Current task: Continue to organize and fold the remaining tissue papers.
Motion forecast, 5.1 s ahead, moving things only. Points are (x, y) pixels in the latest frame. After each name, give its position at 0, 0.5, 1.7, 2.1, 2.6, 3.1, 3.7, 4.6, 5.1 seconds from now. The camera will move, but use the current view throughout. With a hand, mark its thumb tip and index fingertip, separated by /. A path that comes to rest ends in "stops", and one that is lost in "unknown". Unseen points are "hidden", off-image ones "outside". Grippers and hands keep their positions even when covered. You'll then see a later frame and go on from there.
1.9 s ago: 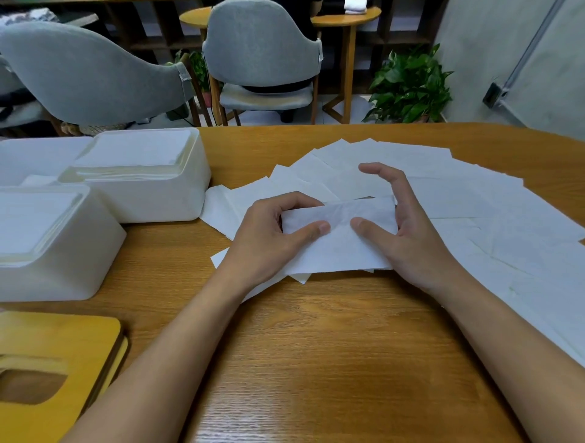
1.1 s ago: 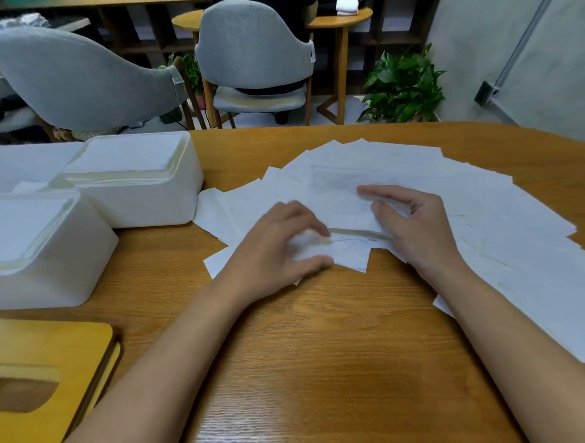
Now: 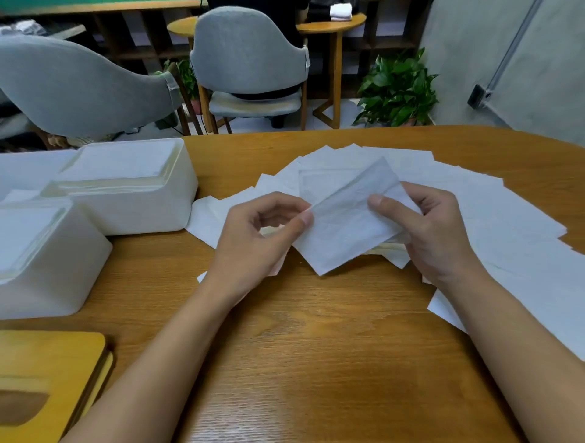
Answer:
stack of folded white tissues: (327, 183) (351, 217) (358, 206) (336, 219) (341, 198) (357, 235) (334, 226) (326, 228) (337, 230)
white tissue: (352, 216) (332, 224) hidden hidden hidden hidden hidden hidden hidden
white tissue: hidden (278, 285) (296, 276) (292, 276) (347, 243) (385, 212) (330, 228) (326, 229) hidden
white tissue: (206, 277) (206, 277) (206, 277) (256, 311) (320, 311) (390, 276) (328, 304) (328, 304) (337, 301)
left hand: (306, 217)/(309, 214) (316, 216)/(313, 199) (326, 277)/(304, 264) (317, 257)/(308, 258) (344, 275)/(336, 233) (332, 239)/(334, 219) (302, 224)/(311, 218) (299, 213)/(295, 194) (330, 275)/(335, 244)
right hand: (372, 200)/(369, 201) (360, 206)/(353, 209) (373, 209)/(356, 194) (352, 228)/(334, 211) (356, 217)/(354, 213) (367, 202)/(366, 204) (344, 214)/(335, 218) (342, 225)/(333, 198) (351, 226)/(333, 220)

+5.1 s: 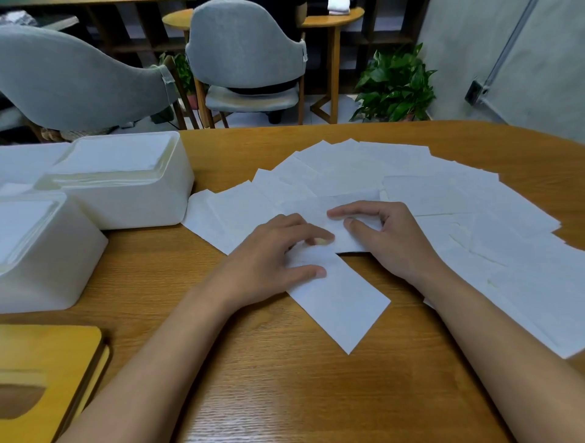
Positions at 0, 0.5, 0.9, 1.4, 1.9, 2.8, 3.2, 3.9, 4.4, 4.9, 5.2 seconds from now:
stack of folded white tissues: (334, 224) (322, 228) (327, 223) (350, 210) (352, 205) (320, 235) (316, 240) (324, 225) (324, 227) (328, 222) (328, 223)
white tissue: (334, 294) (320, 226) hidden hidden hidden hidden hidden hidden hidden hidden hidden
white tissue: hidden hidden (232, 201) (272, 230) (277, 244) (311, 242) (312, 242) (323, 224) hidden hidden hidden
left hand: (326, 269)/(332, 238) (303, 209)/(294, 206) (297, 207)/(289, 179) (283, 239)/(290, 216) (277, 230)/(282, 229) (302, 218)/(299, 199) (305, 215)/(301, 197) (292, 218)/(296, 194) (282, 201)/(280, 211) (288, 208)/(283, 223) (286, 214)/(278, 214)
right hand: (348, 220)/(330, 214) (338, 209)/(328, 209) (342, 215)/(359, 159) (370, 214)/(349, 196) (368, 208)/(352, 191) (321, 230)/(321, 179) (324, 234)/(317, 180) (343, 224)/(328, 205) (341, 224)/(329, 204) (344, 220)/(334, 196) (342, 221)/(332, 206)

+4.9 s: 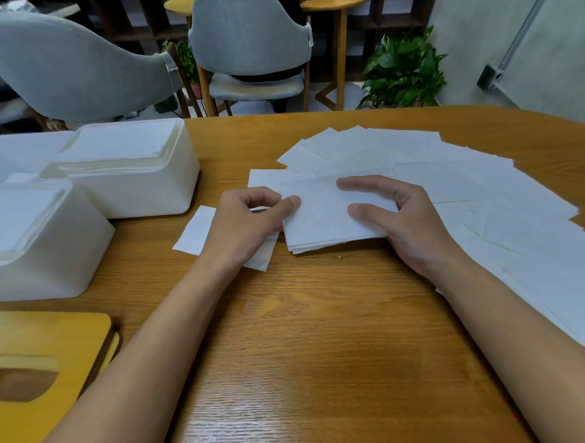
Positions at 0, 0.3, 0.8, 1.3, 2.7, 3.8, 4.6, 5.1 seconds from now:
stack of folded white tissues: (336, 210) (336, 211) (343, 206) (346, 201) (326, 224) (330, 211) (359, 188) (357, 189)
white tissue: (203, 234) (203, 234) (246, 245) (263, 245) (325, 223) hidden hidden hidden
white tissue: hidden hidden (312, 239) (312, 239) hidden hidden (311, 229) (327, 244)
left hand: (296, 196)/(290, 212) (293, 202)/(284, 202) (260, 224)/(253, 202) (282, 224)/(288, 206) (309, 199)/(297, 170) (301, 196)/(292, 168) (307, 232)/(308, 227) (314, 236)/(309, 215)
right hand: (353, 207)/(343, 183) (351, 209)/(341, 194) (359, 205)/(347, 192) (360, 198)/(347, 185) (340, 212)/(352, 146) (342, 215)/(330, 196) (372, 193)/(359, 176) (371, 194)/(357, 178)

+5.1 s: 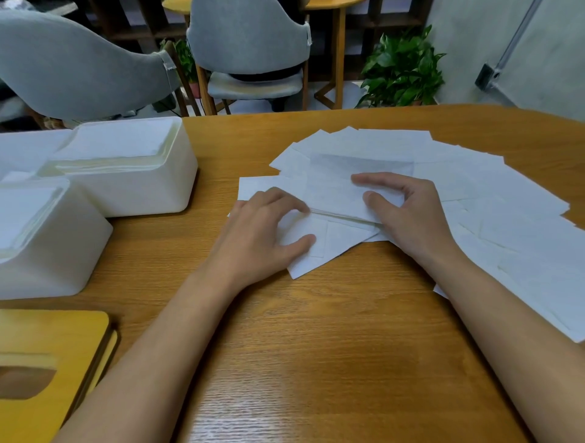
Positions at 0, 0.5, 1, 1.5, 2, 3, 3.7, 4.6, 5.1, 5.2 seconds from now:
stack of folded white tissues: (355, 187) (353, 188) (355, 187) (347, 182) (317, 216) (363, 184) (363, 182) (322, 215) (333, 203) (333, 201)
white tissue: (261, 186) (283, 215) (291, 240) (306, 220) (313, 219) hidden hidden hidden hidden hidden
white tissue: (324, 242) (313, 265) (313, 265) (313, 265) (313, 265) (326, 246) (321, 238) (317, 219) (332, 203) hidden
left hand: (313, 234)/(307, 213) (316, 240)/(283, 205) (284, 214)/(283, 213) (296, 193)/(296, 186) (303, 192)/(296, 176) (326, 238)/(304, 213) (305, 229)/(312, 212) (300, 202)/(306, 197) (310, 195)/(289, 157) (308, 193)/(292, 159)
right hand: (369, 192)/(355, 176) (371, 193)/(355, 177) (372, 191)/(357, 171) (356, 183)/(332, 182) (332, 212)/(349, 140) (378, 189)/(363, 168) (377, 188)/(360, 168) (334, 207)/(325, 170) (351, 196)/(375, 128) (351, 195)/(372, 132)

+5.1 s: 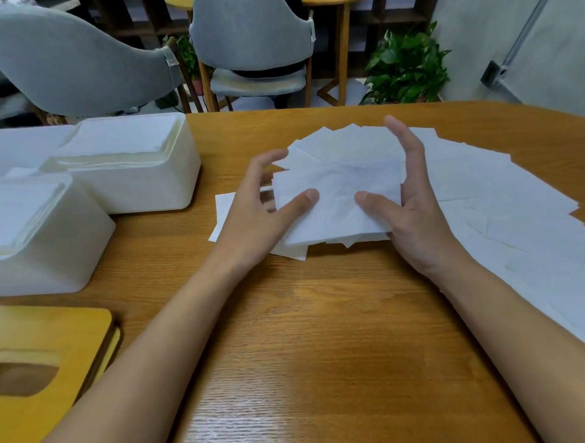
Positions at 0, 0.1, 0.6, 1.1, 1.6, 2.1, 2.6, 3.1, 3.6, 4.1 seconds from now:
stack of folded white tissues: (338, 201) (338, 199) (371, 174) (371, 176) (366, 178) (340, 219) (326, 225) (325, 213) (352, 193) (346, 190)
white tissue: (229, 208) (229, 208) (261, 213) (290, 222) (284, 227) (311, 236) (311, 240) (322, 216) hidden hidden
white tissue: (285, 249) (285, 249) (285, 249) (294, 252) (249, 275) (249, 275) (249, 275) (249, 275) (274, 259) (307, 252)
left hand: (315, 193)/(294, 154) (313, 191)/(297, 156) (313, 227)/(305, 192) (276, 206)/(274, 188) (289, 207)/(294, 202) (318, 220)/(314, 167) (323, 220)/(316, 167) (299, 187)/(297, 181) (286, 225)/(281, 213) (310, 215)/(307, 211)
right hand: (357, 194)/(382, 125) (356, 193)/(378, 129) (388, 184)/(376, 157) (389, 186)/(375, 159) (380, 186)/(367, 160) (326, 221)/(318, 178) (330, 216)/(330, 152) (343, 208)/(329, 175) (371, 195)/(356, 172) (353, 186)/(339, 179)

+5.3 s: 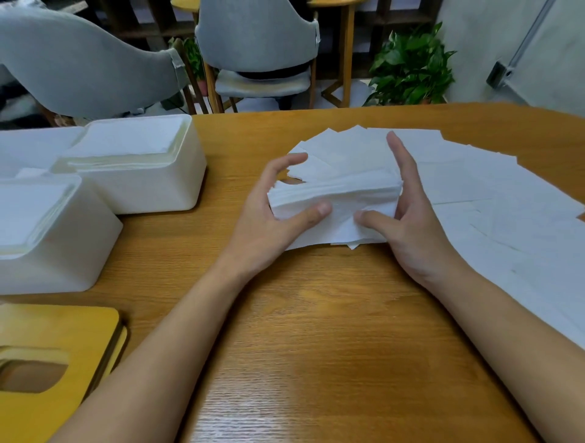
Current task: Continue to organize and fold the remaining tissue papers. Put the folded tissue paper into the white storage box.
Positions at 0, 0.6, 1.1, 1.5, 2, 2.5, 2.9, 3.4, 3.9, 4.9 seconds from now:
stack of folded white tissues: (335, 212) (319, 210) (180, 185) (3, 133) (11, 150) (32, 169) (19, 153) (19, 153) (19, 153) hidden
white tissue: (443, 182) (443, 182) (443, 182) (443, 182) (443, 182) (443, 182) (443, 182) (443, 182) (435, 181) (426, 181)
left hand: (330, 207)/(309, 157) (298, 205)/(280, 155) (130, 183)/(130, 153) outside outside (1, 163)/(2, 152) outside/(18, 79) (265, 155)/(265, 115) (404, 201)/(399, 169) (374, 173)/(380, 170)
right hand: (356, 216)/(384, 137) (344, 212)/(352, 152) (213, 192)/(207, 147) (35, 141)/(44, 115) (26, 153)/(36, 133) (33, 155)/(37, 136) (62, 139)/(65, 84) (311, 187)/(310, 137) (433, 207)/(444, 173) (433, 190)/(448, 152)

